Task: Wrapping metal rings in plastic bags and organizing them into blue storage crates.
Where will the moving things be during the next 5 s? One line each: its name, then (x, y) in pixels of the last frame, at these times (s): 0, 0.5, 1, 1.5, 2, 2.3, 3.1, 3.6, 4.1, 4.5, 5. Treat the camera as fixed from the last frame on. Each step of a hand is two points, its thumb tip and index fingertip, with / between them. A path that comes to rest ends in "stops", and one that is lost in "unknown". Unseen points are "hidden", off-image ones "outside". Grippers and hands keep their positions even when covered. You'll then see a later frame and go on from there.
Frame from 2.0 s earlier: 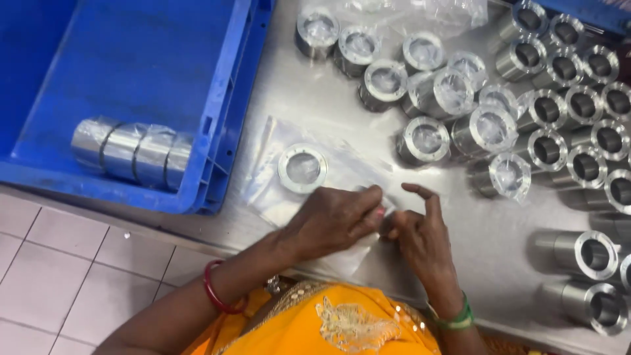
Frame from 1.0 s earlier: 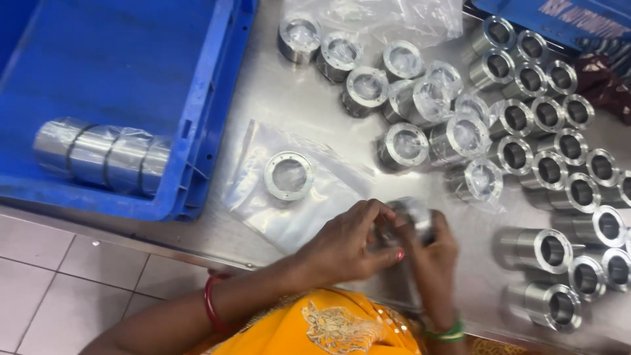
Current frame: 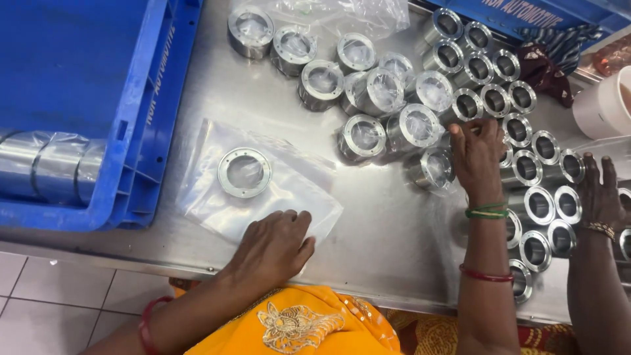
steel ring: (507, 229) (437, 227) (325, 242) (293, 202) (347, 218) (365, 226) (455, 160) (442, 167) stops
steel ring: (534, 205) (534, 205) (534, 205) (534, 205) (534, 205) (534, 205) (534, 205) (475, 225) (341, 250) (319, 231) (307, 217)
clear plastic bag: (301, 212) (305, 238) (303, 256) (339, 230) (365, 256) (364, 228) (455, 160) (442, 167) stops
clear plastic bag: hidden hidden hidden hidden hidden hidden (307, 215) (303, 242) (324, 250) (341, 215) (348, 215)
left hand: (310, 241)/(298, 235) (304, 243)/(300, 233) (300, 246)/(291, 239) (351, 241)/(343, 228) (334, 239)/(336, 205) (364, 254)/(353, 221) (311, 244)/(302, 240) (318, 247)/(305, 237) (322, 233)/(316, 233) (338, 211)/(329, 201) (323, 217)/(325, 183)
right hand: (452, 129)/(452, 134) (428, 215)/(459, 196) (321, 256)/(340, 204) (312, 246)/(333, 208) (352, 249)/(357, 243) (354, 253)/(375, 220) (463, 143)/(466, 162) (455, 207)/(495, 210) (347, 246)/(376, 201) (348, 217)/(360, 193) unknown

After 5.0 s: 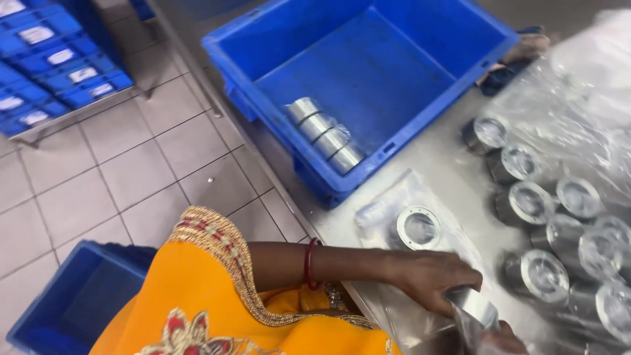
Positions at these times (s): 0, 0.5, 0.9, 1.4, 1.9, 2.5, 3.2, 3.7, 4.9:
steel ring: outside outside outside outside outside outside (394, 90) (292, 82) hidden
steel ring: (473, 308) (493, 339) (503, 350) (583, 265) outside outside (373, 77) (280, 72) hidden
clear plastic bag: outside outside outside outside outside outside (394, 90) (292, 82) hidden
clear plastic bag: (484, 337) (492, 343) (498, 350) (571, 260) (522, 351) outside (375, 76) (279, 75) hidden
plastic-wrapped steel ring: (537, 276) (537, 276) (537, 276) (529, 281) (500, 352) outside (362, 72) (269, 71) hidden
plastic-wrapped steel ring: outside outside outside outside outside outside (404, 97) (300, 92) hidden
left hand: (452, 318)/(474, 291) outside/(476, 321) outside/(544, 336) (553, 317)/(592, 267) outside/(550, 345) outside (338, 83)/(407, 43) (258, 80)/(302, 67) (315, 47)/(306, 51)

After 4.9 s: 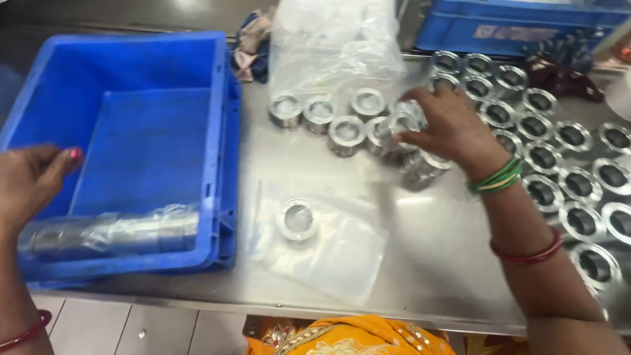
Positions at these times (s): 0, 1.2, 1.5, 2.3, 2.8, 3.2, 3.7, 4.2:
steel ring: (445, 113) (445, 113) (445, 113) (445, 113) (445, 113) (445, 113) (445, 113) (402, 109)
clear plastic bag: (445, 113) (445, 113) (445, 113) (445, 113) (445, 113) (445, 113) (445, 113) (402, 109)
plastic-wrapped steel ring: (408, 103) (408, 103) (408, 103) (408, 103) (408, 103) (408, 103) (378, 113) (350, 122)
plastic-wrapped steel ring: (404, 126) (397, 127) (416, 184) (451, 251) (183, 122) (161, 171) (167, 174) (167, 174)
plastic-wrapped steel ring: (380, 135) (392, 147) (405, 199) (438, 250) (166, 128) (150, 173) (147, 174) (145, 175)
pair of wrapped steel rings: (426, 165) (445, 159) (470, 205) (471, 254) (196, 119) (176, 165) (197, 171) (197, 171)
left hand: (82, 151)/(80, 159) (403, 158)/(412, 112) (423, 212)/(428, 170) (431, 270)/(445, 223) (171, 146)/(170, 82) (166, 202)/(178, 156) (191, 172)/(195, 144) (361, 155)/(355, 112)
right hand: (386, 139)/(393, 98) (423, 179)/(426, 145) (451, 219)/(456, 188) (455, 278)/(471, 221) (204, 157)/(188, 90) (176, 188)/(187, 142) (337, 94)/(341, 72) (392, 139)/(400, 104)

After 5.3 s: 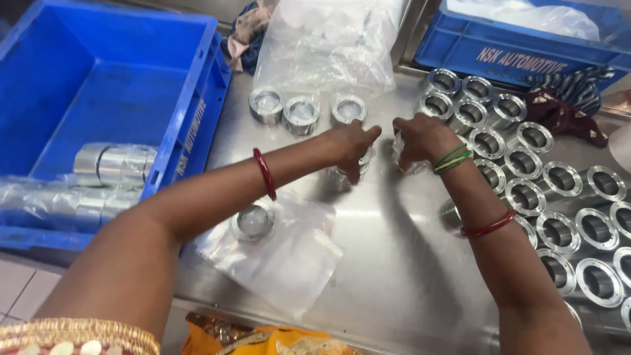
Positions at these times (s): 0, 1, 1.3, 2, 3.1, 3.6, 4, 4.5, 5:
steel ring: (407, 144) (410, 159) (387, 181) (182, 100) hidden hidden hidden hidden hidden
clear plastic bag: (407, 144) (410, 159) (387, 181) (182, 100) hidden hidden hidden hidden hidden
plastic-wrapped steel ring: (266, 106) (266, 106) (266, 106) (266, 106) (266, 106) (275, 120) (281, 121) (291, 152) (87, 69)
plastic-wrapped steel ring: (301, 114) (301, 114) (301, 114) (301, 114) (301, 114) (301, 114) (300, 131) (330, 166) (156, 117)
plastic-wrapped steel ring: (348, 111) (348, 111) (348, 111) (348, 111) (348, 111) (343, 124) (304, 115) (331, 148) (154, 88)
plastic-wrapped steel ring: (350, 168) (339, 163) (346, 170) (170, 98) hidden hidden hidden hidden hidden
plastic-wrapped steel ring: (357, 153) (348, 148) (362, 170) (193, 93) hidden hidden hidden hidden hidden
left hand: (353, 187)/(371, 137) (344, 177)/(348, 134) (340, 196)/(361, 149) (179, 121)/(176, 50) (70, 147)/(80, 137) (270, 130)/(276, 116) (278, 144)/(285, 102) (311, 170)/(292, 139) (108, 89)/(89, 51)
right hand: (404, 175)/(399, 135) (394, 184)/(405, 151) (368, 207)/(377, 157) (193, 137)/(174, 66) (131, 175)/(124, 146) (328, 140)/(339, 111) (293, 141)/(297, 97) (312, 171)/(320, 132) (139, 131)/(117, 73)

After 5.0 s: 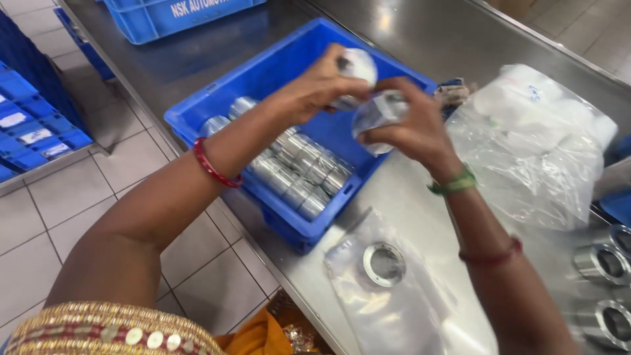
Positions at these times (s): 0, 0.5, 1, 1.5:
plastic-wrapped steel ring: (354, 74) (331, 128) (357, 159) hidden
plastic-wrapped steel ring: (373, 130) (342, 148) (370, 169) hidden
plastic-wrapped steel ring: (386, 108) (355, 145) (380, 169) hidden
left hand: (366, 97)/(356, 60) (350, 115)/(348, 120) (377, 154)/(385, 143) unknown
right hand: (364, 137)/(379, 88) (349, 163)/(340, 149) (513, 263)/(512, 248) outside

